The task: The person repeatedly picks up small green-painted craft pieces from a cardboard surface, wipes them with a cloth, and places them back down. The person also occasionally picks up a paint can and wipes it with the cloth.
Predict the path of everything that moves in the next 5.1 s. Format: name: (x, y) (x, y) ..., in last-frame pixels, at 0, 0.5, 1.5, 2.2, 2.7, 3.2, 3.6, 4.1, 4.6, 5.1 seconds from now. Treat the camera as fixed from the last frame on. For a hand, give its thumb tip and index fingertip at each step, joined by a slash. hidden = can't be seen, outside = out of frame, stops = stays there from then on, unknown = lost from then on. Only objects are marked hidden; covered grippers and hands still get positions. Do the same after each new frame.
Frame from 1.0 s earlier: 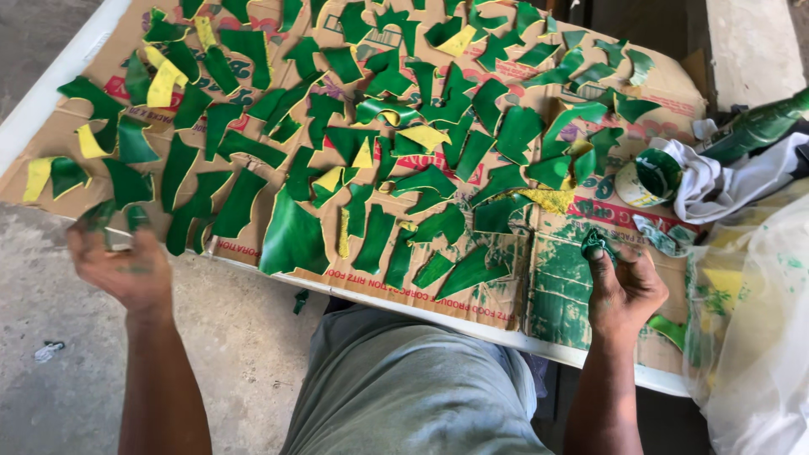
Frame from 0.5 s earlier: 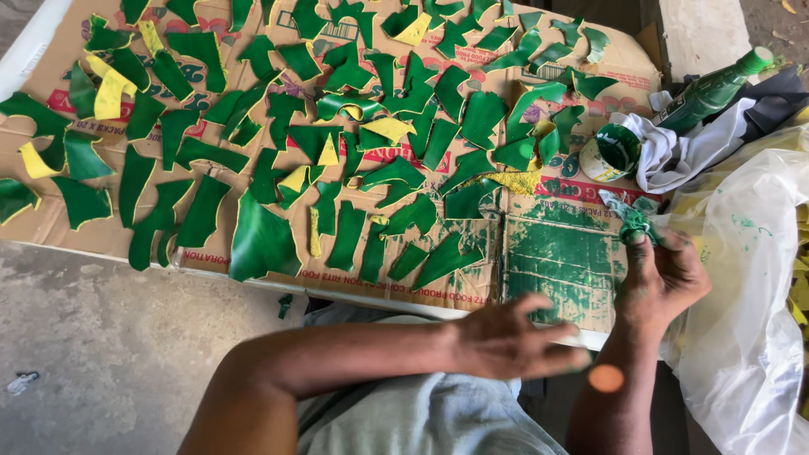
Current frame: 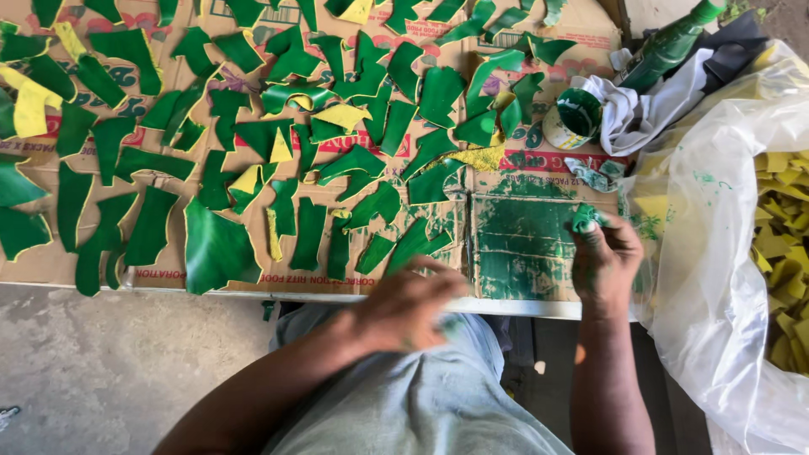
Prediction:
small green-stained cloth wad: (584, 220) (553, 209) (559, 211) (558, 212) (553, 213) (543, 217) stops
left hand: (449, 329)/(462, 295) (343, 294)/(328, 258) (388, 308)/(375, 258) (378, 305)/(364, 253) (379, 296)/(366, 250) (382, 266)/(379, 219) (309, 172)/(297, 126) (226, 186)/(215, 167) (418, 189)/(426, 167) (476, 182)/(505, 137)
right hand: (590, 226)/(597, 220) (562, 210)/(562, 205) (568, 214)/(570, 208) (564, 212)/(566, 203) (554, 214)/(558, 206) (548, 219)/(555, 212) (551, 222)/(556, 215) (552, 218)/(558, 213) (550, 221)/(556, 213) (547, 223)/(551, 215)

